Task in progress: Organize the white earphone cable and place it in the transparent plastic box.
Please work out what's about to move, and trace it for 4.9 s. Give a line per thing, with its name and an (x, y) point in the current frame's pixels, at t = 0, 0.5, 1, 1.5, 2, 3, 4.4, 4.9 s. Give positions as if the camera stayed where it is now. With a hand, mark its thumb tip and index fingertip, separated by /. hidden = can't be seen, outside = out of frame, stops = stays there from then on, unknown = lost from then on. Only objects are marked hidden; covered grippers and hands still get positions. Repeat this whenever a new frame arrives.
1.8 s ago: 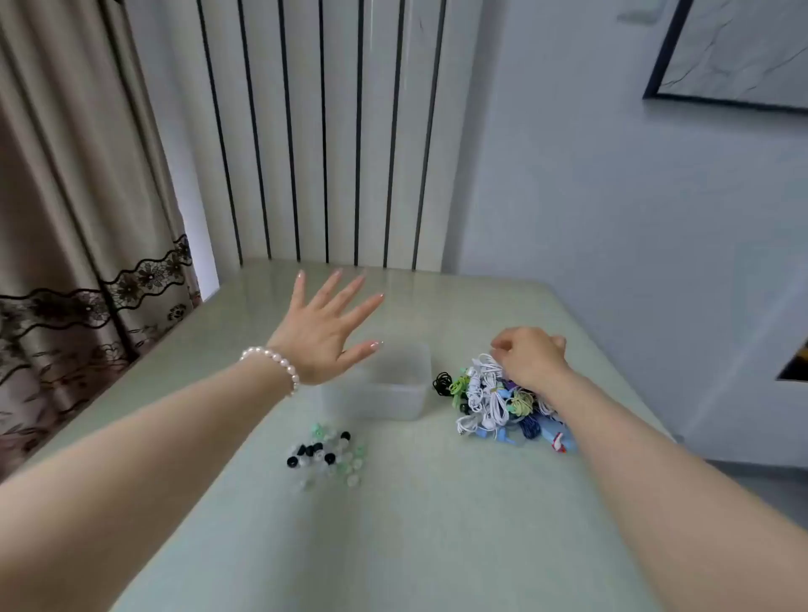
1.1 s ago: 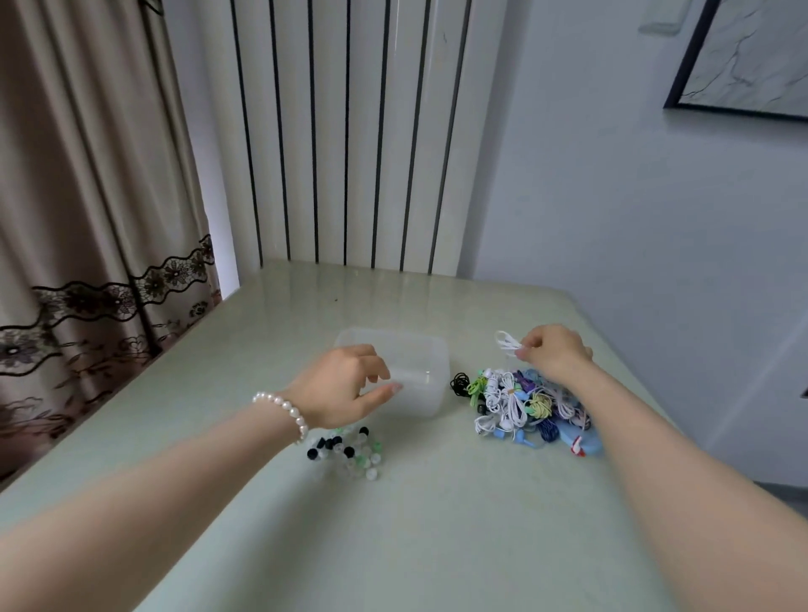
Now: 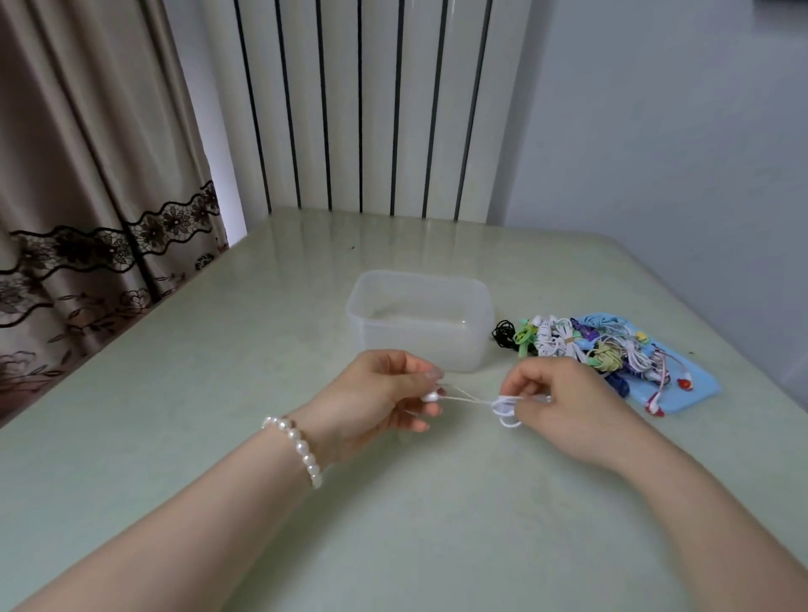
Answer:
white earphones: (504, 408) (453, 406) (462, 404) (487, 426) (497, 430) stops
translucent white ear tip: hidden hidden hidden hidden hidden (451, 382) (458, 380) (477, 375)
left hand: (439, 381)/(441, 381) (446, 401)/(447, 397) (443, 402)/(454, 405) (400, 382)/(403, 381) (418, 408)/(417, 394) (440, 395)/(445, 383) (446, 387)/(458, 378) (425, 406)/(433, 392)
right hand: (495, 405)/(501, 409) (434, 420)/(432, 384) (447, 417)/(449, 398) (461, 406)/(449, 390) (466, 387)/(465, 352) (464, 381)/(462, 368) (460, 382)/(459, 376) (478, 377)/(482, 364)

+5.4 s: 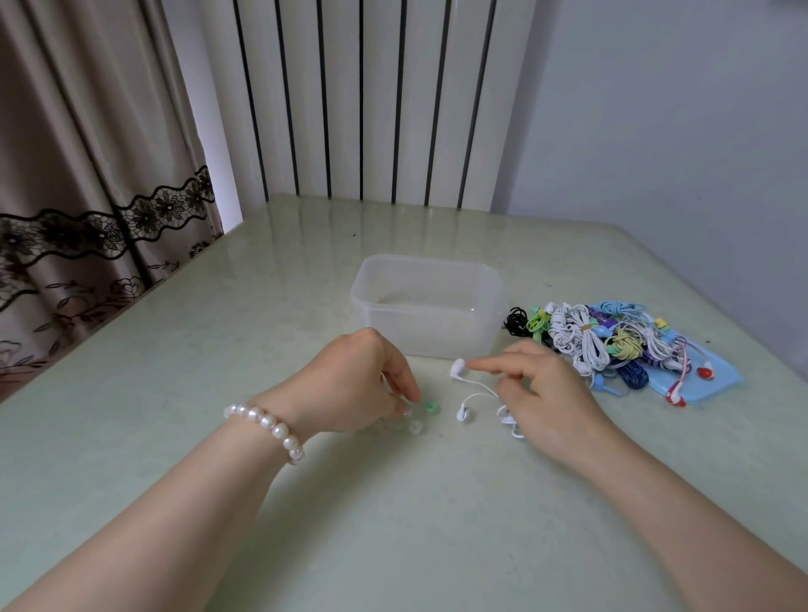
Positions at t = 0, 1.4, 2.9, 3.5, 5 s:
white earphones: (504, 413) (523, 424) stops
translucent white ear tip: hidden (469, 373) (468, 379) (473, 370) (486, 353)
left hand: (410, 406)/(423, 400) (459, 385)/(469, 375) (460, 380)/(466, 377) (458, 378)/(467, 370) (480, 368)/(499, 357)
right hand: (495, 373)/(458, 362) (493, 369)/(481, 353) (476, 378)/(475, 372) (477, 366)/(479, 363) (501, 356)/(499, 341)

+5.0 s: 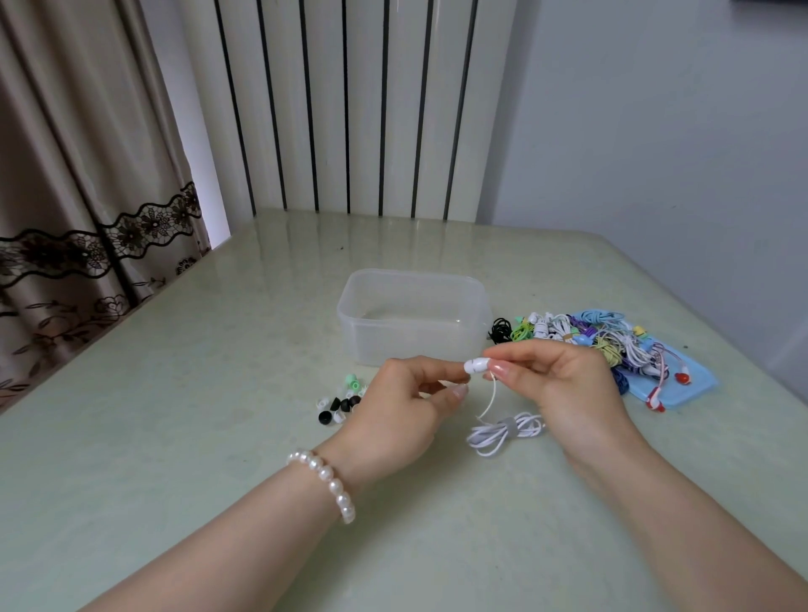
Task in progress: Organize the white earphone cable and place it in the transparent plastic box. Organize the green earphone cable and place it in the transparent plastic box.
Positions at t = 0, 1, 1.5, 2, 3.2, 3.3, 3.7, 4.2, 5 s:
white earphones: (504, 430) (506, 273) (459, 319) (453, 331) stops
green earphones: (521, 331) (521, 331) (521, 331) (521, 330) (512, 315) (513, 323) (518, 370) (515, 435) (537, 448)
white earphones: hidden hidden hidden hidden (507, 376) (497, 376) (485, 387) stops
translucent white ear tip: (470, 366) (496, 163) (446, 274) hidden hidden hidden hidden hidden hidden
left hand: (465, 381)/(482, 369) (417, 364)/(425, 353) (408, 381)/(413, 365) (420, 386)/(420, 378) (468, 363)/(475, 340) (473, 370)/(475, 339) (441, 373)/(464, 373) (462, 405)/(469, 406) (395, 363)/(401, 365)
right hand: (485, 368)/(482, 354) (513, 169)/(512, 152) (446, 273)/(449, 264) (493, 341)/(513, 318) (529, 322)/(518, 307) (527, 332)/(520, 314) (532, 373)/(517, 355) (462, 439)/(472, 412) (504, 365)/(493, 368)

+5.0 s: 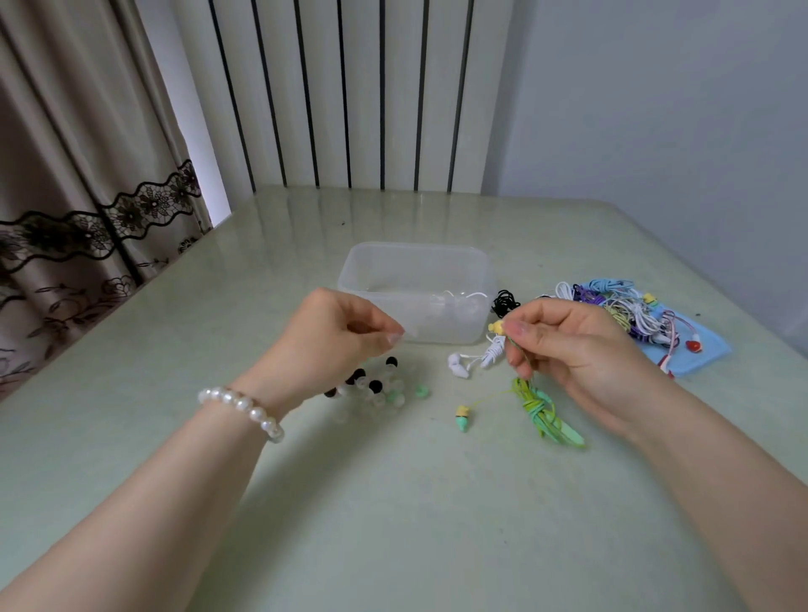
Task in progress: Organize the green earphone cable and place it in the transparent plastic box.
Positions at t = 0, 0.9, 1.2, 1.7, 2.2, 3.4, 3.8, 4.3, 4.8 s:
green earphones: (540, 410) (522, 405) (517, 399) (519, 405) (522, 402) (501, 402) (498, 398) (472, 408) (493, 416)
green ear tip: (422, 392) (446, 347) (459, 350) (460, 356) (464, 356) (467, 355) (460, 362) (446, 358) hidden
left hand: (398, 335)/(404, 336) (450, 362)/(447, 342) (452, 360)/(466, 353) (451, 360)/(459, 357) (455, 360)/(465, 358) (460, 366)/(469, 362) (452, 360)/(458, 357) (438, 361)/(437, 347) (442, 366)/(441, 366)
right hand: (509, 332)/(497, 336) (473, 351)/(470, 341) (473, 345)/(472, 338) (467, 354)/(472, 347) (469, 355)/(470, 353) (475, 350)/(465, 353) (460, 351)/(452, 350) (447, 409)/(434, 395) (464, 374)/(468, 372)

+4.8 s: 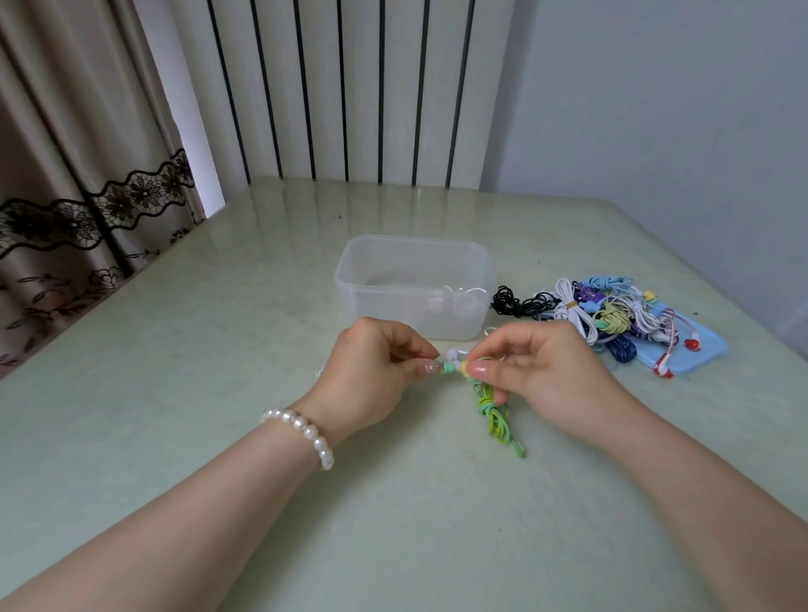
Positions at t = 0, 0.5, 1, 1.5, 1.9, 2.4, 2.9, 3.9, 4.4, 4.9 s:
green earphones: (494, 414) (495, 408) (491, 416) (481, 405) (487, 397) (495, 398) stops
green ear tip: hidden hidden hidden (443, 382) (450, 391) (454, 391) stops
left hand: (439, 362)/(439, 362) (449, 368)/(447, 352) (454, 357)/(450, 339) (398, 362)/(414, 345) (391, 375)/(396, 370) (391, 390)/(395, 387) (390, 359)/(391, 361) (388, 347)/(388, 351) (401, 361)/(409, 363) (414, 341)/(407, 332)
right hand: (463, 371)/(467, 369) (477, 346)/(473, 344) (459, 359)/(462, 347) (461, 365)/(463, 360) (471, 345)/(466, 334) (472, 346)/(468, 332) (466, 349)/(467, 336) (465, 353)/(466, 340) (466, 355)/(467, 343) (472, 347)/(470, 334)

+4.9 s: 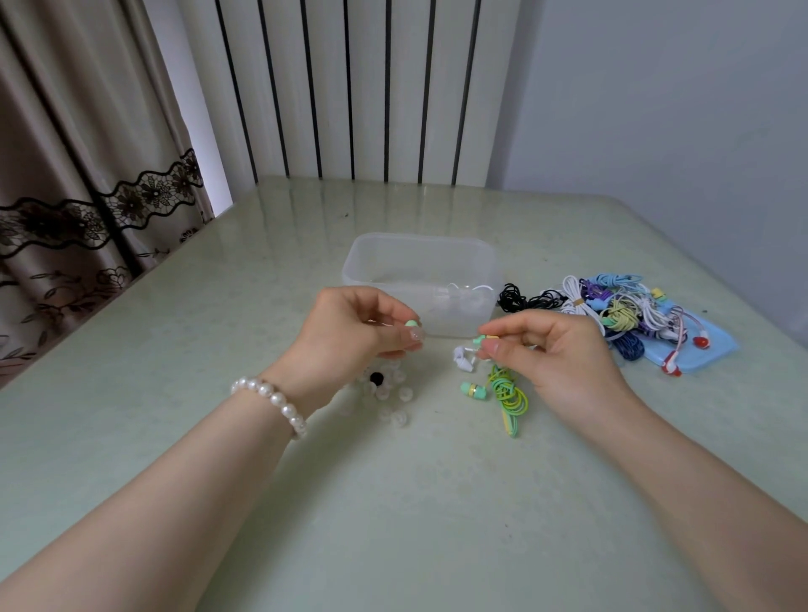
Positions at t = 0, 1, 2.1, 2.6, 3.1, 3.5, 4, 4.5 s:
green earphones: (508, 395) (489, 392) (494, 396) (493, 394) (491, 414) (486, 419) (504, 284) (427, 280)
green ear tip: (412, 324) (461, 343) (468, 346) (473, 334) (476, 337) (474, 334) (494, 164) (428, 236)
left hand: (421, 338)/(414, 329) (453, 345)/(461, 342) (469, 360)/(467, 348) (452, 341)/(463, 327) (467, 354)/(477, 352) (464, 346)/(480, 345) (423, 325)/(425, 330) (424, 355)/(424, 352)
right hand: (478, 344)/(477, 331) (469, 342)/(469, 330) (472, 350)/(469, 342) (479, 335)/(476, 324) (489, 337)/(469, 337) (493, 337)/(469, 330) (502, 175)/(501, 166) (432, 234)/(434, 232)

